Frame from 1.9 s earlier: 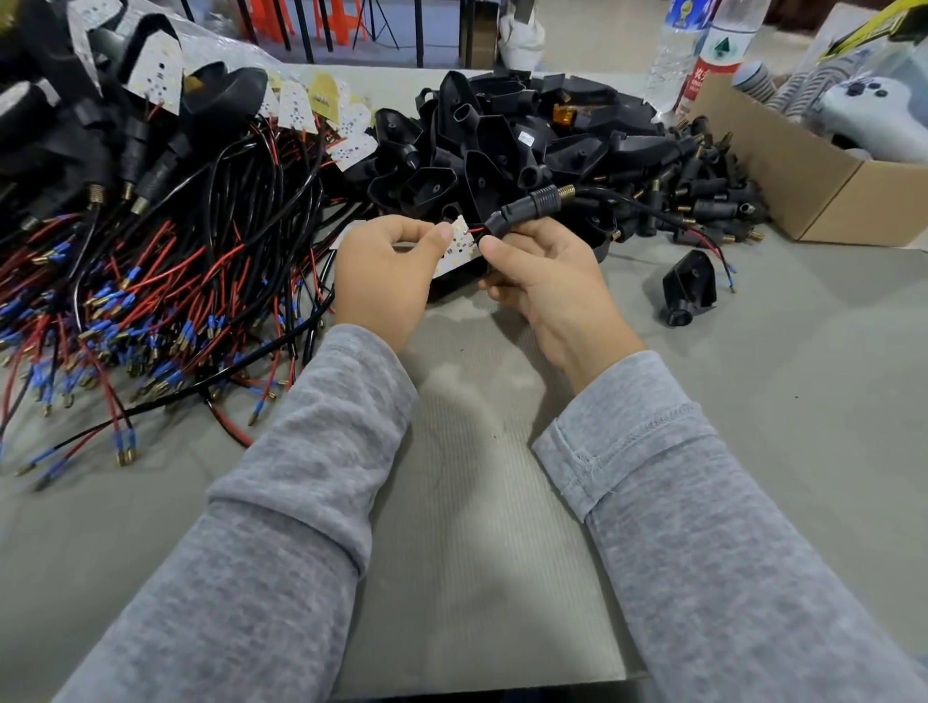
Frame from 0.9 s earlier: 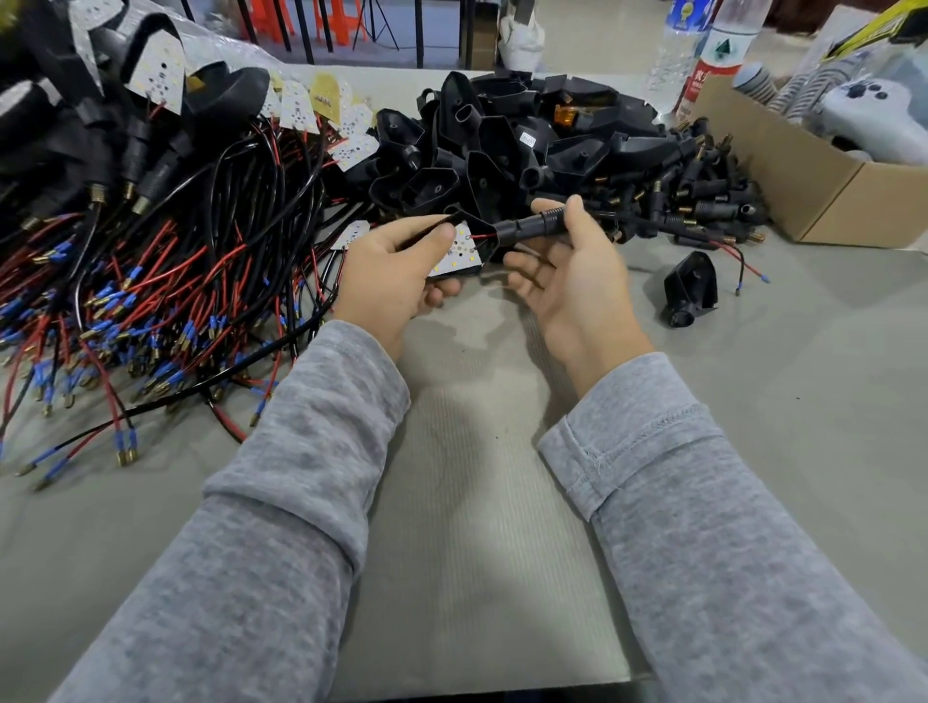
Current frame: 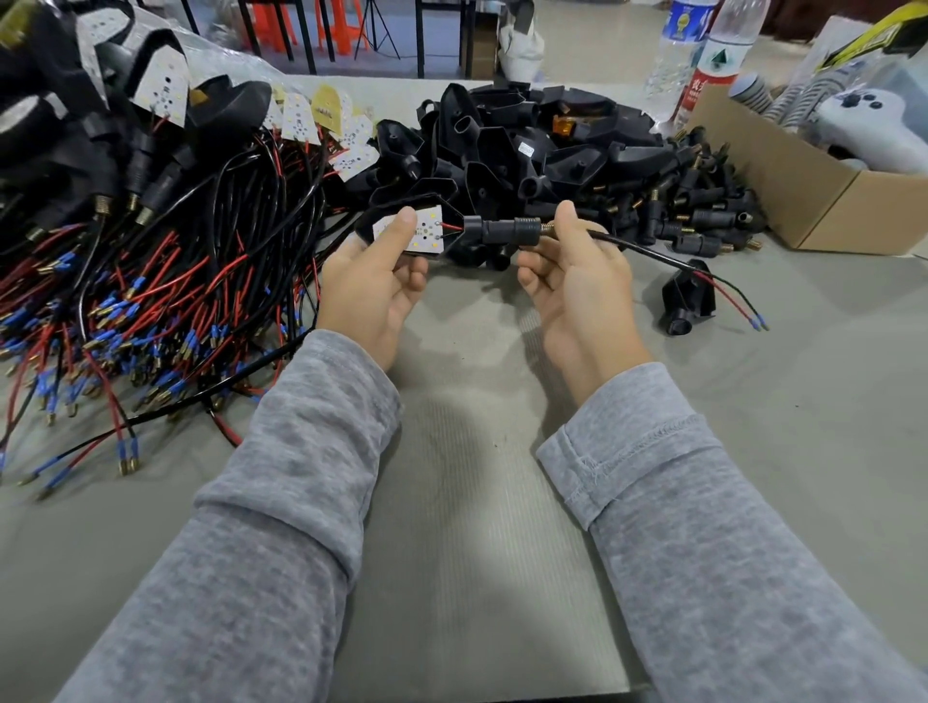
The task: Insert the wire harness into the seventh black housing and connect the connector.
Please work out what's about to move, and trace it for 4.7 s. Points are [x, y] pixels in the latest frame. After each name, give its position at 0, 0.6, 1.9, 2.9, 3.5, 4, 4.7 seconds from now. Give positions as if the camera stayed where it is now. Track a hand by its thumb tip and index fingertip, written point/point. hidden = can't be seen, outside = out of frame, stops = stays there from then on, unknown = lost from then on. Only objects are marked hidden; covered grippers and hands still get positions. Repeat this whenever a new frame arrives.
black lamp housing with wired LED board and connector: [418, 229] [392, 222] [451, 265] [452, 266] [457, 267] [429, 259] [407, 233]
left hand: [415, 217]/[410, 230] [380, 197]/[409, 223] [440, 307]/[462, 256] [441, 239]/[455, 252] [448, 238]/[463, 237] [412, 221]/[425, 233] [372, 184]/[395, 200]
right hand: [557, 207]/[544, 229] [544, 206]/[513, 225] [474, 252]/[464, 256] [505, 235]/[487, 248] [486, 265]/[490, 265] [471, 260]/[459, 269] [438, 292]/[455, 307]

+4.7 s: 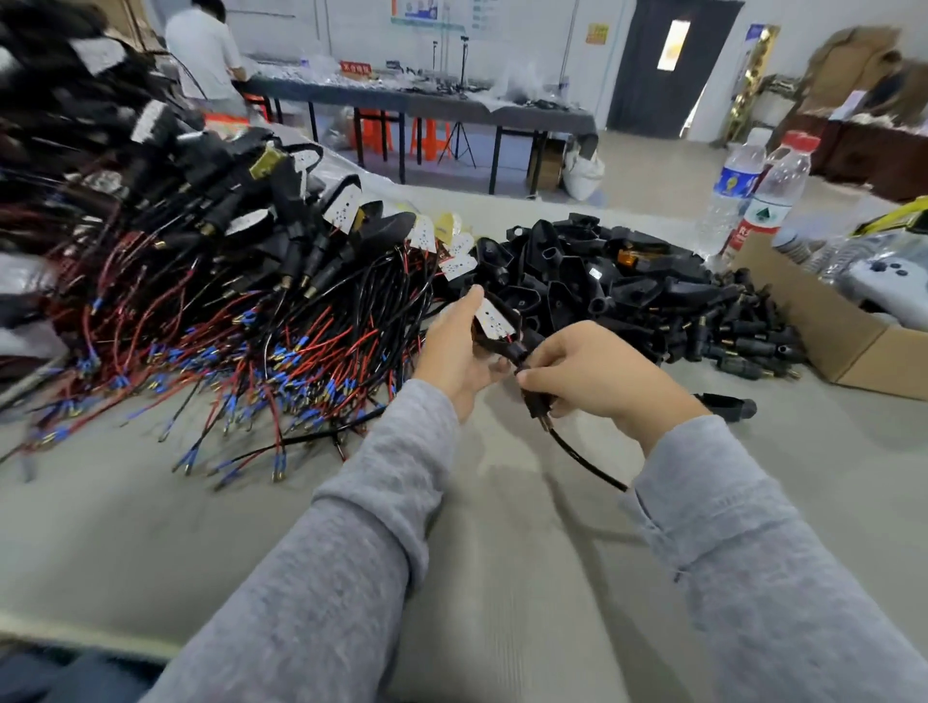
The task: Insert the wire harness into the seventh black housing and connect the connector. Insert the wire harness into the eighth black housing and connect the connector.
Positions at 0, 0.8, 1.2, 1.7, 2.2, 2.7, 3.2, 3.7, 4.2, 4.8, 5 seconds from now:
black lamp housing with wired LED board and connector: [496, 326] [300, 188] [284, 194] stops
wire harness with white LED board: hidden hidden hidden hidden [479, 336] [607, 308] [662, 308] [706, 335] [656, 336] [674, 353] [682, 354]
left hand: [482, 290]/[495, 302] [255, 264]/[258, 234] [295, 236]/[317, 228] [438, 332]/[444, 336] [455, 344]/[479, 336] [501, 362]/[522, 383] [574, 373]/[593, 375] [558, 365]/[574, 366] [571, 361]/[573, 348] [506, 355]/[531, 322] [524, 353]/[523, 314]
right hand: [521, 376]/[531, 389] [327, 180]/[315, 183] [412, 245]/[386, 247] [523, 354]/[505, 365] [492, 324]/[475, 330] [627, 286]/[620, 265] [621, 337]/[612, 336] [664, 335]/[648, 338] [596, 346]/[580, 356] [630, 345]/[625, 343] [648, 350]/[634, 345]

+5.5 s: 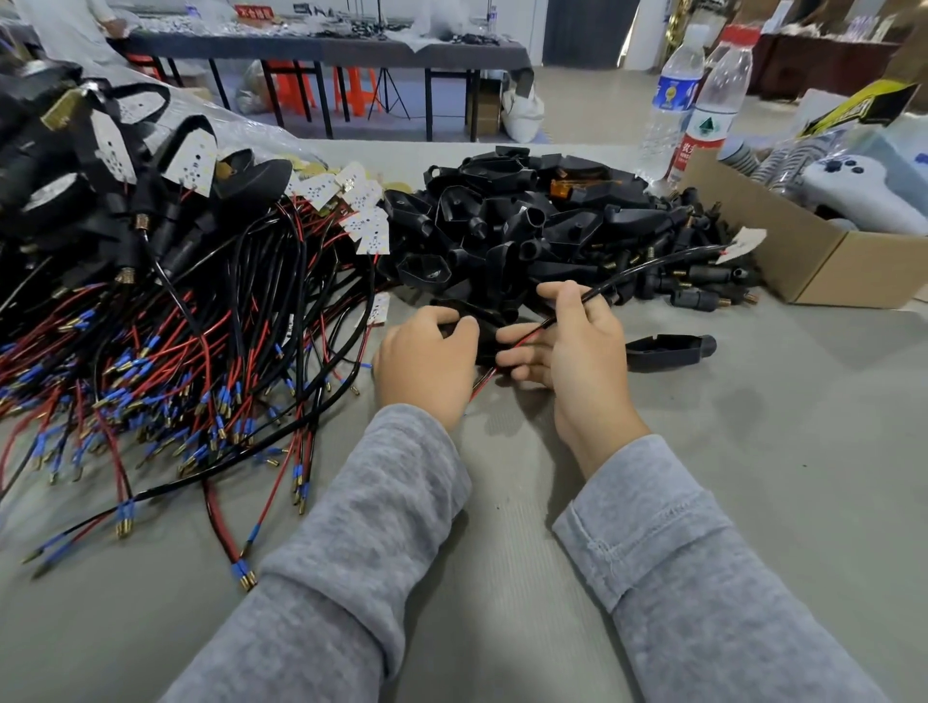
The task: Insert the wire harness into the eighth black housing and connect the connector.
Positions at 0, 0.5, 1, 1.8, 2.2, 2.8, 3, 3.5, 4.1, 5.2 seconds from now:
wire harness with white LED board: [602, 287] [584, 293] [621, 289] [624, 294] [626, 301] [619, 305] [619, 304] [636, 295] [588, 294] [585, 280]
black plastic housing: [486, 336] [423, 298] [396, 300] [491, 293] [494, 292] [507, 279] [514, 282] [528, 299] [498, 276] [502, 299]
left hand: [464, 314]/[465, 311] [440, 308]/[395, 266] [382, 332]/[381, 259] [461, 331]/[486, 298] [471, 336]/[493, 300] [483, 320]/[469, 295] [497, 322]/[484, 297] [524, 342]/[507, 324] [471, 311]/[459, 287] [470, 316]/[468, 296]
right hand: [568, 283]/[538, 292] [517, 299]/[500, 299] [546, 294]/[538, 287] [558, 276]/[543, 277] [558, 281]/[544, 283] [541, 292]/[530, 301] [545, 295]/[532, 311] [561, 288]/[567, 301] [522, 285]/[517, 292] [557, 273]/[551, 298]

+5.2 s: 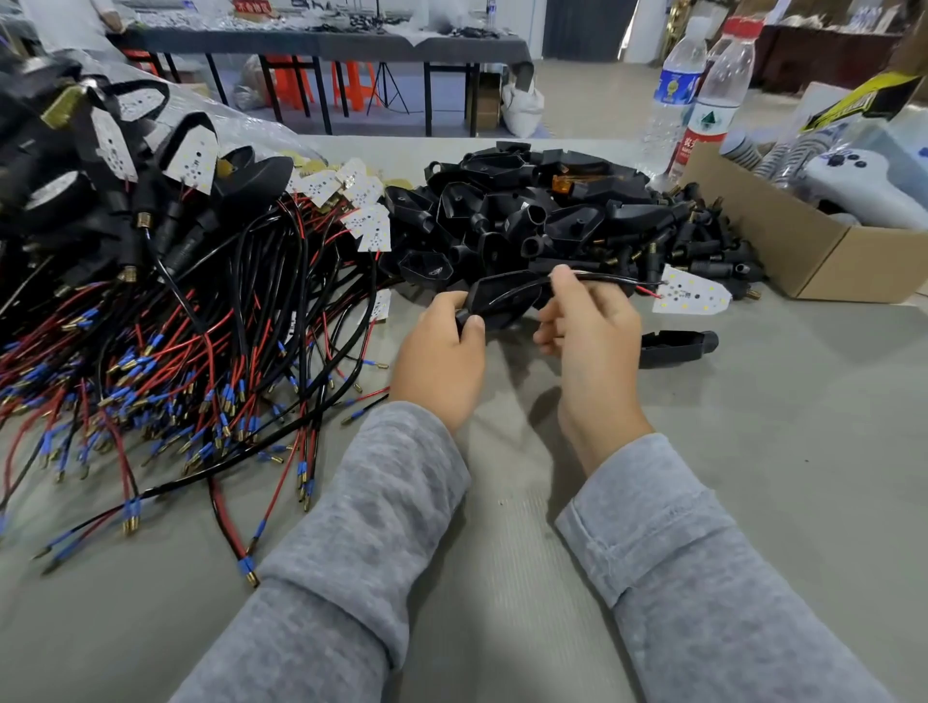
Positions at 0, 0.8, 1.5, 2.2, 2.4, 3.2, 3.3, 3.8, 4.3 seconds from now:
wire harness with white LED board: [587, 277] [583, 269] [547, 273] [570, 281] [566, 279] [522, 293] [525, 292] [557, 299] [495, 240]
black plastic housing: [505, 296] [524, 309] [504, 295] [520, 313] [512, 309] [525, 284] [531, 285] [569, 294] [586, 284]
left hand: [472, 313]/[470, 293] [526, 326]/[531, 308] [493, 308]/[516, 311] [491, 321]/[502, 311] [487, 321]/[491, 297] [497, 299]/[503, 291] [500, 300]/[501, 286] [489, 299]/[490, 262] [467, 261]/[471, 240]
right hand: [559, 270]/[553, 294] [542, 273]/[547, 315] [513, 289]/[504, 303] [598, 275]/[582, 281] [581, 279]/[574, 290] [527, 293]/[541, 287] [532, 294]/[576, 269] [562, 300]/[577, 293] [582, 297]/[585, 287]

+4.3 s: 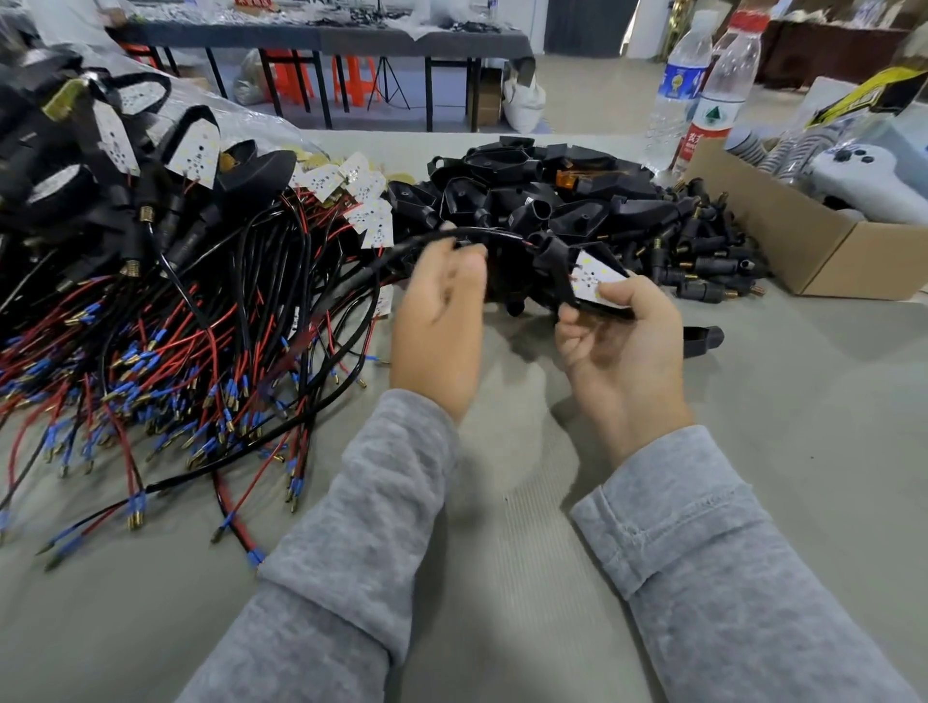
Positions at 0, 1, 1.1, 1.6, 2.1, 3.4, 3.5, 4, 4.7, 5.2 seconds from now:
wire harness with white LED board: [500, 235] [472, 347] [474, 342] [480, 342] [471, 325] [536, 345] [538, 350] [420, 339] [444, 399] [456, 397]
black plastic housing: [592, 280] [485, 446] [481, 451] [477, 455] [482, 448] [526, 458] [538, 462] [535, 477] stops
black connector stem with brass tip: hidden hidden hidden [698, 303] [709, 212] [532, 291] [526, 297] [475, 350] [509, 282] [520, 281]
empty black plastic housing: [700, 341] [700, 341] [700, 341] [700, 341] [653, 343] stops
left hand: [473, 255]/[477, 235] [467, 311]/[485, 313] [473, 314]/[493, 321] [479, 316]/[497, 327] [474, 317]/[489, 325] [488, 327]/[514, 367] [467, 316]/[491, 343] [332, 283]/[340, 271] [405, 257]/[433, 294] [453, 278]/[476, 290]
right hand: [588, 293]/[591, 283] [691, 220]/[679, 237] [722, 238]/[704, 246] [676, 308]/[678, 303] [690, 216]/[681, 194] [529, 265]/[500, 278] [523, 268]/[496, 283] [460, 323]/[445, 345] [515, 274]/[502, 260] [524, 272]/[513, 269]

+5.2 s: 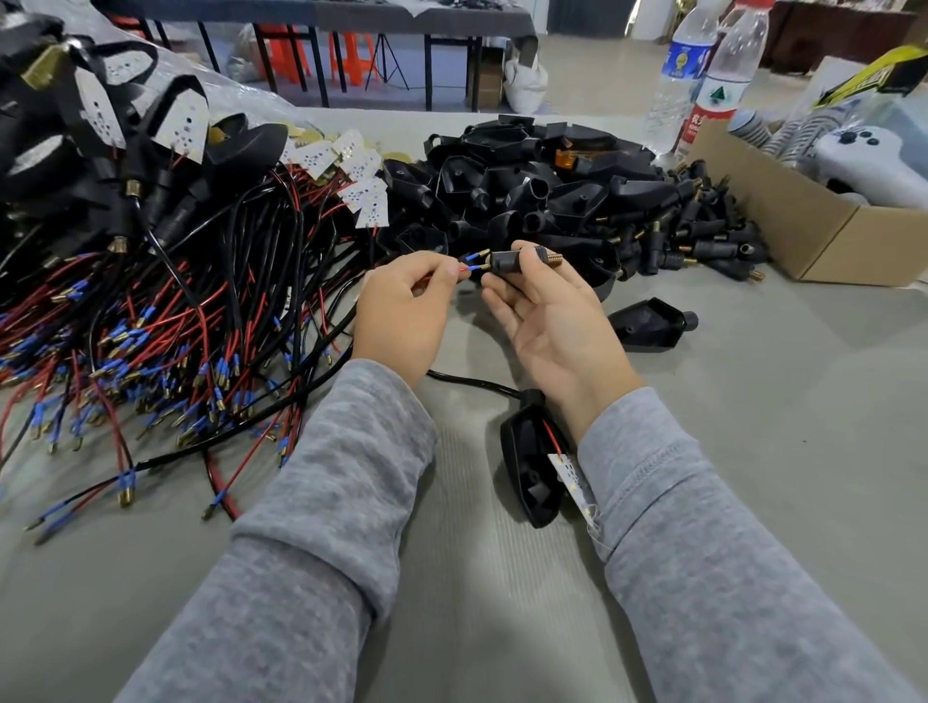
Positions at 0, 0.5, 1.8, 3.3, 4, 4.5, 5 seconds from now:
wire harness with white LED board: [450, 378] [453, 378] [466, 374] [451, 351] stops
black connector stem with brass tip: [516, 261] [499, 268] [504, 274] [484, 268] stops
left hand: [448, 257]/[472, 269] [440, 252]/[441, 269] [473, 259]/[494, 247] [421, 244]/[442, 229] [428, 261]/[447, 245] [427, 260]/[446, 249] [430, 267]/[449, 256]
right hand: [520, 251]/[509, 248] [499, 257]/[491, 256] [467, 287]/[474, 263] [492, 261]/[473, 260] stops

